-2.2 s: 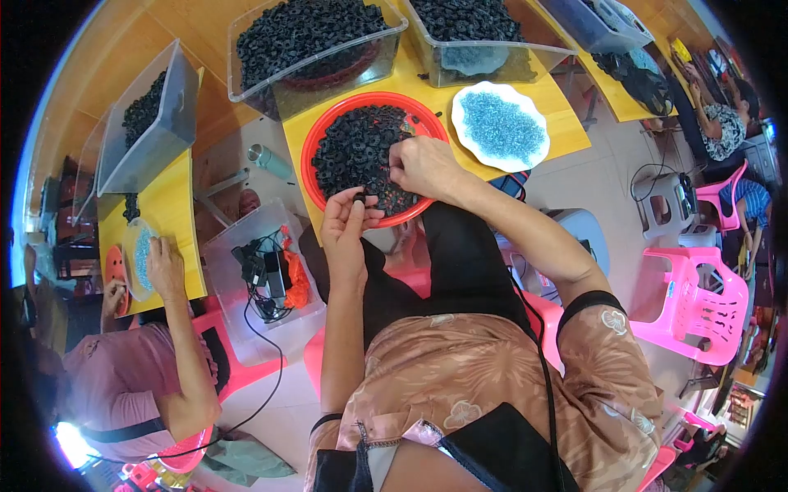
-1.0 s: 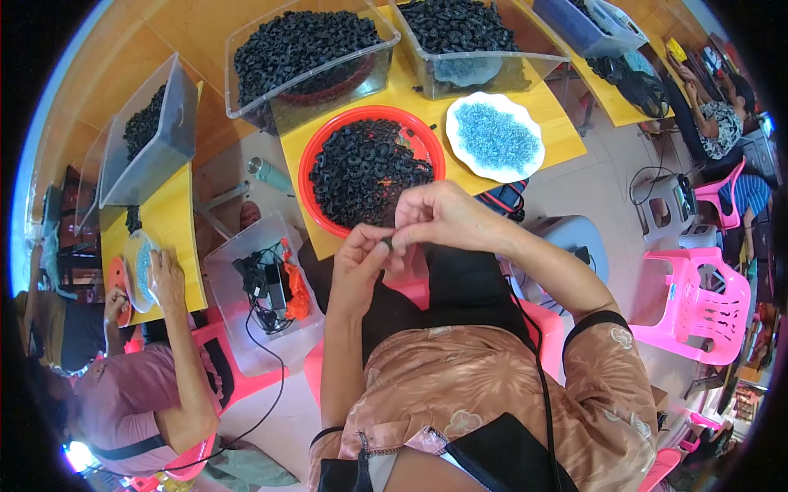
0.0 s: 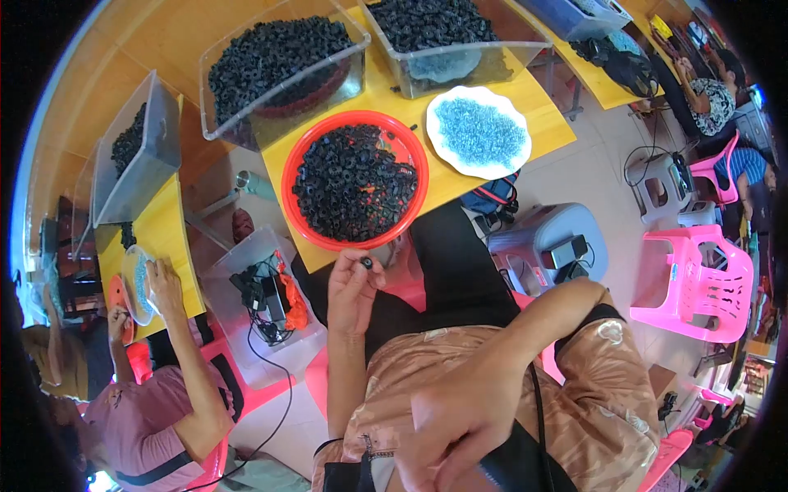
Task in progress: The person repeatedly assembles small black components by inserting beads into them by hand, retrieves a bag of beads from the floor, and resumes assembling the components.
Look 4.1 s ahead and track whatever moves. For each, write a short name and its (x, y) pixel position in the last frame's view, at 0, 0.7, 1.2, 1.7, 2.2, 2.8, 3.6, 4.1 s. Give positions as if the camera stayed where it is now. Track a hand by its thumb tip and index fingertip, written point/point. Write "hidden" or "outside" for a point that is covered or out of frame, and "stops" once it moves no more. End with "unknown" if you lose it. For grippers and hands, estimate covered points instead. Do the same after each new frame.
small round black plastic component: (366, 262) (361, 275) (357, 246) (337, 253) (328, 246) (334, 244) (334, 241) (325, 242)
small black plastic clip: hidden hidden hidden hidden hidden (363, 161) (332, 235) (330, 236)
left hand: (360, 265)/(364, 256) (355, 279)/(358, 266) (352, 250)/(357, 238) (335, 258)/(339, 245) (324, 251)/(329, 237) (329, 247)/(333, 232) (333, 247)/(329, 235) (328, 246)/(323, 234)
right hand: outside/(440, 488) (367, 226)/(361, 210) (392, 139)/(386, 138) (393, 134)/(388, 132) (395, 138)/(393, 128) (368, 161)/(366, 162) (346, 236)/(331, 226) (346, 233)/(329, 224)

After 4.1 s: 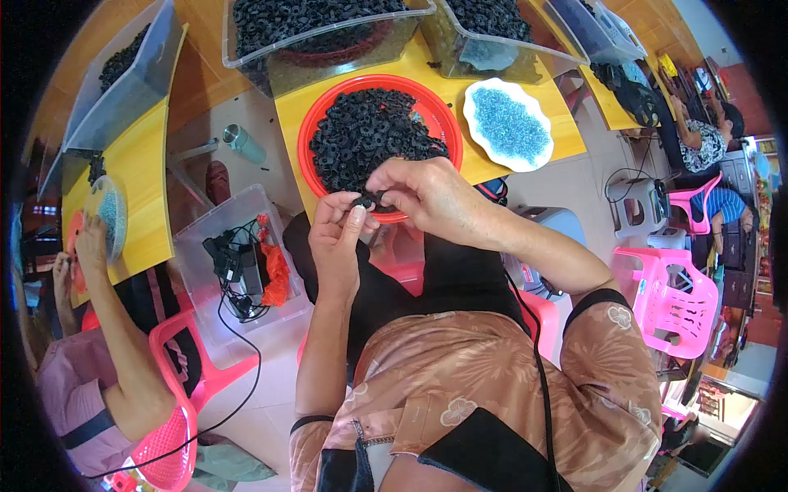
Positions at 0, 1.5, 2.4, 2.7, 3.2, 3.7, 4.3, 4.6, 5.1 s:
small round black plastic component: (362, 203) (378, 212) (384, 223) (400, 225) (398, 230) hidden hidden hidden hidden
small black plastic clip: (374, 197) (385, 210) (391, 216) (409, 221) hidden hidden hidden hidden hidden
left hand: (360, 210)/(356, 195) (378, 217)/(374, 207) (383, 226)/(380, 220) (400, 229)/(394, 227) (397, 235)/(393, 228) (403, 224)/(396, 204) (391, 216)/(388, 203) (390, 215)/(392, 200) (389, 217)/(390, 208)
right hand: (394, 195)/(376, 182) (397, 211)/(389, 206) (403, 221)/(387, 197) (421, 228)/(410, 204) (410, 235)/(411, 235) (486, 51)/(477, 51) (414, 141)/(422, 127) (407, 225)/(402, 208) (418, 118)/(421, 112)

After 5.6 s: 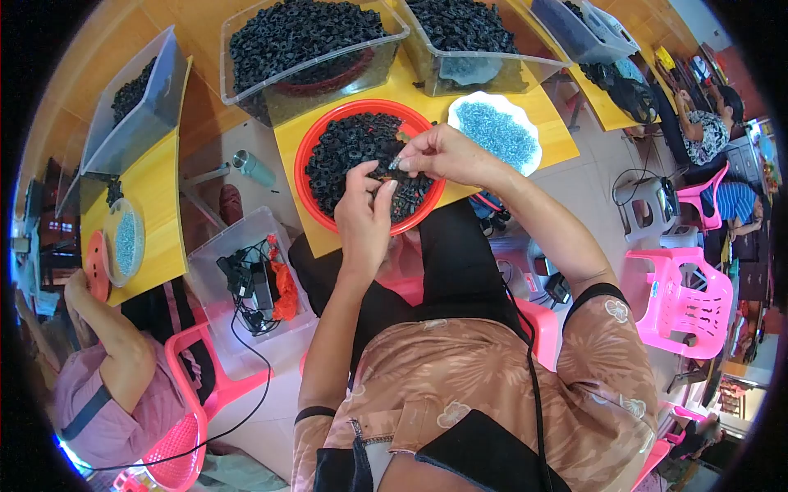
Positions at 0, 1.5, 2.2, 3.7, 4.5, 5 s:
small round black plastic component: (379, 181) (383, 182) (381, 181) (390, 196) (398, 200) (398, 214)
tiny translucent blue bead: (395, 164) (390, 179) (391, 178) (404, 179) (400, 192) hidden
left hand: (387, 184)/(380, 179) (385, 186)/(386, 192) (374, 182)/(378, 183) (385, 199)/(386, 184) (396, 207)/(390, 191) (395, 221)/(390, 208)
right hand: (403, 167)/(403, 171) (397, 177)/(401, 182) (405, 181)/(404, 173) (418, 177)/(409, 146) (408, 188)/(400, 156) (423, 218)/(406, 196)

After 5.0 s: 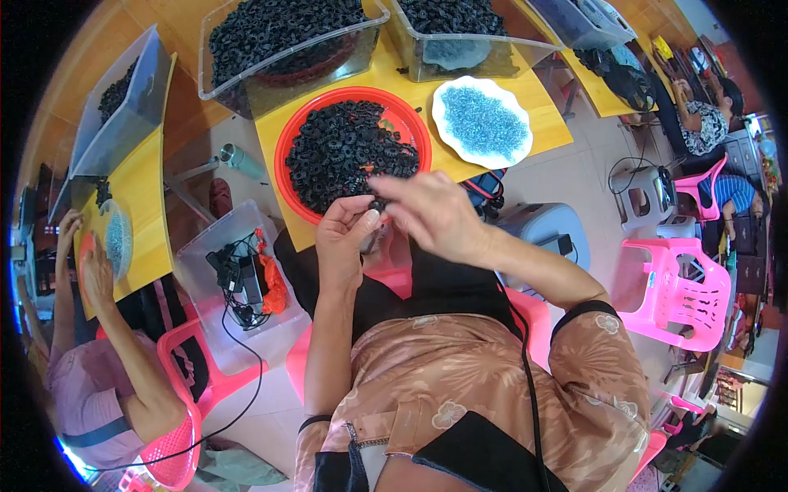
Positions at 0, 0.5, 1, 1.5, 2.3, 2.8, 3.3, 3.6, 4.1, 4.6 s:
small round black plastic component: (378, 205) (370, 203) (368, 199) (372, 205) (393, 223) (400, 225) hidden hidden hidden hidden
small black plastic clip: hidden hidden (380, 171) (379, 198) (396, 222) hidden hidden hidden hidden hidden
left hand: (374, 212)/(369, 199) (367, 210)/(366, 195) (368, 203)/(368, 191) (375, 209)/(374, 198) (385, 229)/(389, 222) (402, 236)/(397, 210) outside outside outside (366, 230)/(354, 211)
right hand: (402, 209)/(383, 186) (404, 137)/(399, 129) (391, 174)/(383, 165) (385, 201)/(373, 190) (404, 225)/(403, 220) (412, 226)/(414, 223) (413, 40)/(413, 31) (342, 143)/(337, 134) (344, 146)/(343, 135) (375, 224)/(366, 210)

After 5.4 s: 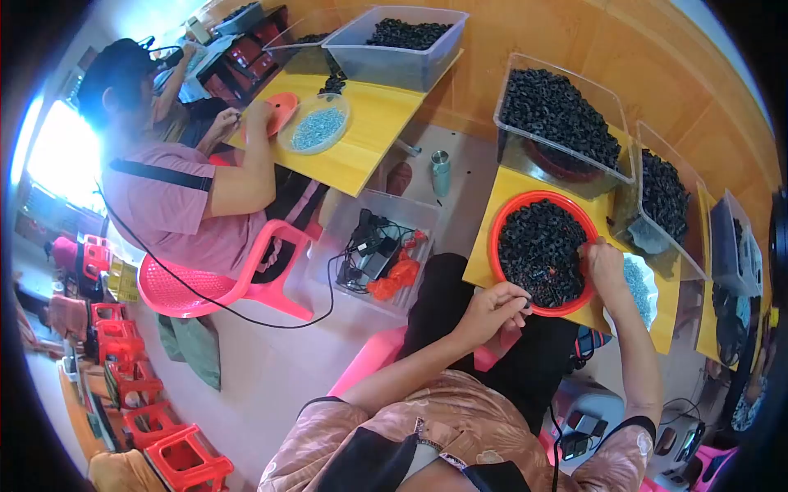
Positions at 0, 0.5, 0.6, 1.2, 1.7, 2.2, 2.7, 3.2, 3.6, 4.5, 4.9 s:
small round black plastic component: (527, 303) (528, 283) (530, 284) (526, 289) (528, 300) (530, 323) (527, 317) (531, 307) (535, 304) (535, 311) (538, 318)
small black plastic clip: hidden hidden hidden hidden hidden hidden hidden (583, 264) (543, 307) (541, 313) (541, 320)
tiny translucent blue bead: hidden (554, 285) (549, 290) (540, 292) (542, 297) hidden hidden hidden hidden hidden hidden
left hand: (522, 302)/(527, 298) (521, 281)/(527, 275) (522, 280)/(529, 275) (524, 295)/(528, 276) (524, 306)/(528, 288) (525, 328)/(532, 315) (524, 320)/(530, 307) (528, 309)/(533, 299) (532, 307)/(535, 298) (532, 314)/(536, 307) (534, 321)/(538, 314)
right hand: (589, 253)/(594, 258) (563, 288)/(559, 284) (557, 290)/(555, 286) (547, 296)/(545, 296) (547, 302)/(544, 302) (531, 332)/(537, 329) (587, 271)/(588, 266) (585, 269)/(581, 263) (550, 311)/(547, 301) (549, 322)/(548, 300) (549, 330)/(551, 306)

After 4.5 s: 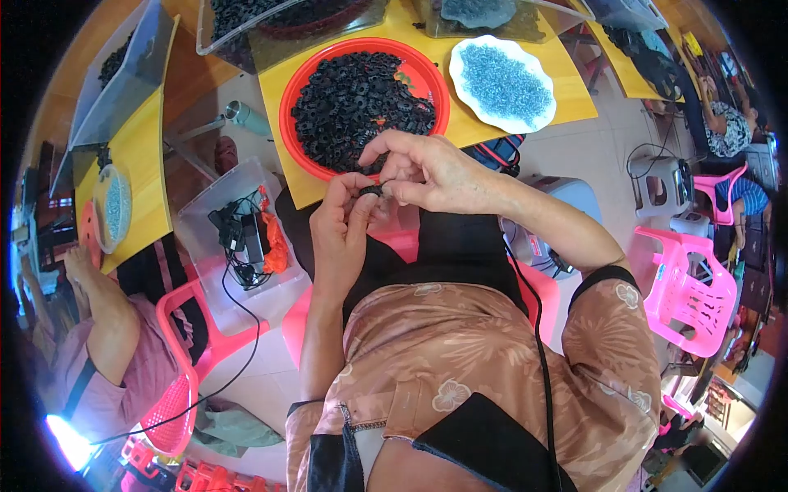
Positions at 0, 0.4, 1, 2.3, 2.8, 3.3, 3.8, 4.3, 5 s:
small round black plastic component: (371, 191) (382, 195) (397, 203) hidden hidden hidden hidden hidden hidden
small round black plastic component: hidden hidden hidden hidden hidden hidden hidden (384, 111) (396, 172)
small black plastic clip: (380, 186) (388, 193) (401, 202) hidden hidden hidden hidden hidden hidden
tiny translucent blue bead: hidden hidden hidden hidden hidden (414, 86) (439, 105) (414, 107) (403, 166)
left hand: (372, 196)/(372, 183) (382, 198)/(382, 187) (391, 207)/(389, 197) (366, 200)/(363, 189) (365, 194)/(364, 184) (350, 147)/(350, 142) (371, 91)/(371, 85) (382, 117)/(383, 104) (394, 180)/(395, 160)
right hand: (395, 190)/(374, 166) (405, 197)/(385, 170) (412, 203)/(411, 203) (373, 133)/(365, 127) (373, 138)/(374, 134) (423, 89)/(418, 86) (445, 108)/(440, 103) (424, 110)/(416, 105) (406, 174)/(396, 147)

